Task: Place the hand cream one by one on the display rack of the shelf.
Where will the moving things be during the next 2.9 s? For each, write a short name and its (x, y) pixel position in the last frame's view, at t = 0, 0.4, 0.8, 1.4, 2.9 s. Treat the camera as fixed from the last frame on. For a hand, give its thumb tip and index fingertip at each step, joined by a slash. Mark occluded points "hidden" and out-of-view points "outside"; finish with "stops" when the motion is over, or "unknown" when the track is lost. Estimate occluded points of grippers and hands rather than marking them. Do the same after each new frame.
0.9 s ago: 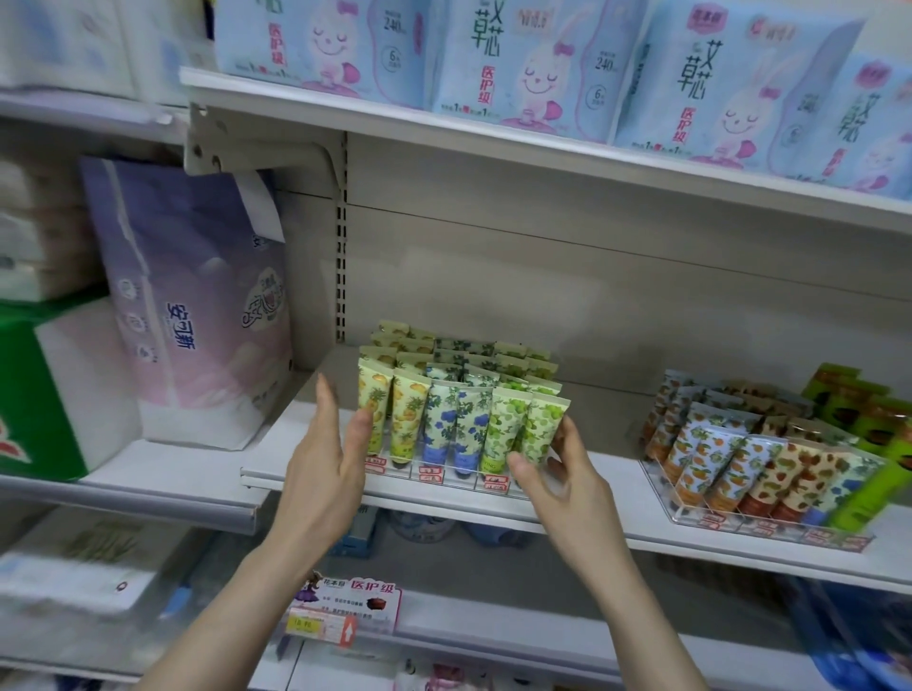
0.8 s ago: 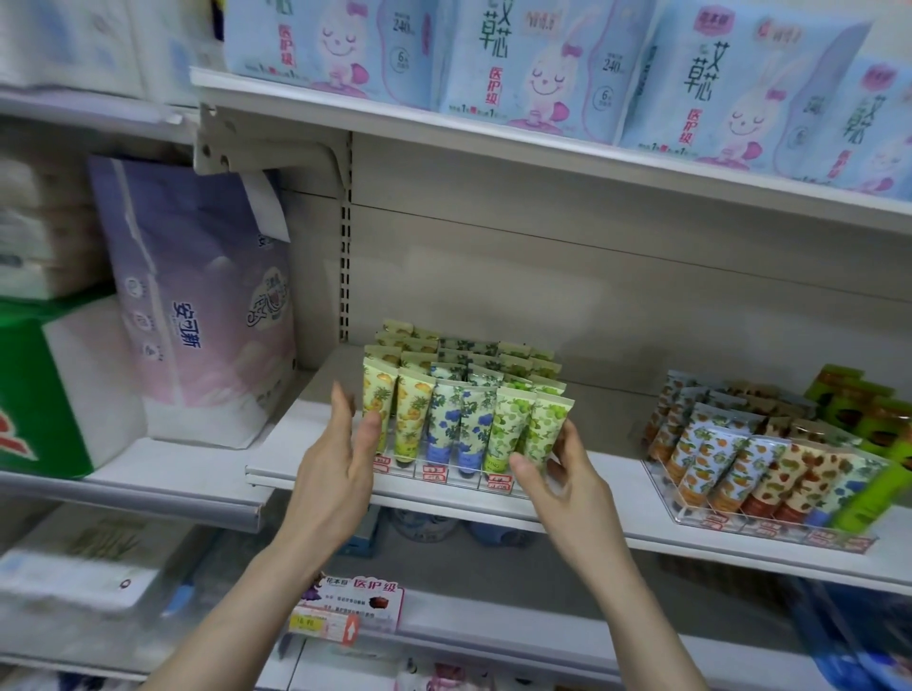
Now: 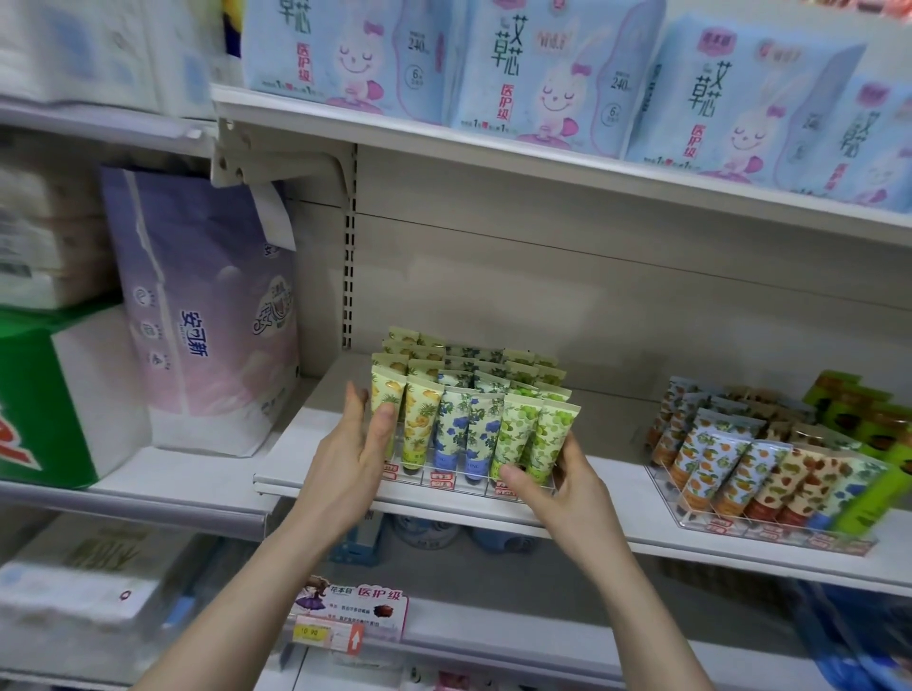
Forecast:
left hand: (393, 398)/(359, 372) (391, 405)/(361, 376) (383, 416)/(352, 382) (434, 483)/(444, 456) (416, 481)/(424, 457)
right hand: (502, 469)/(534, 422) (499, 468)/(530, 426) (520, 468)/(577, 423) (476, 495)/(480, 466) (462, 505)/(466, 471)

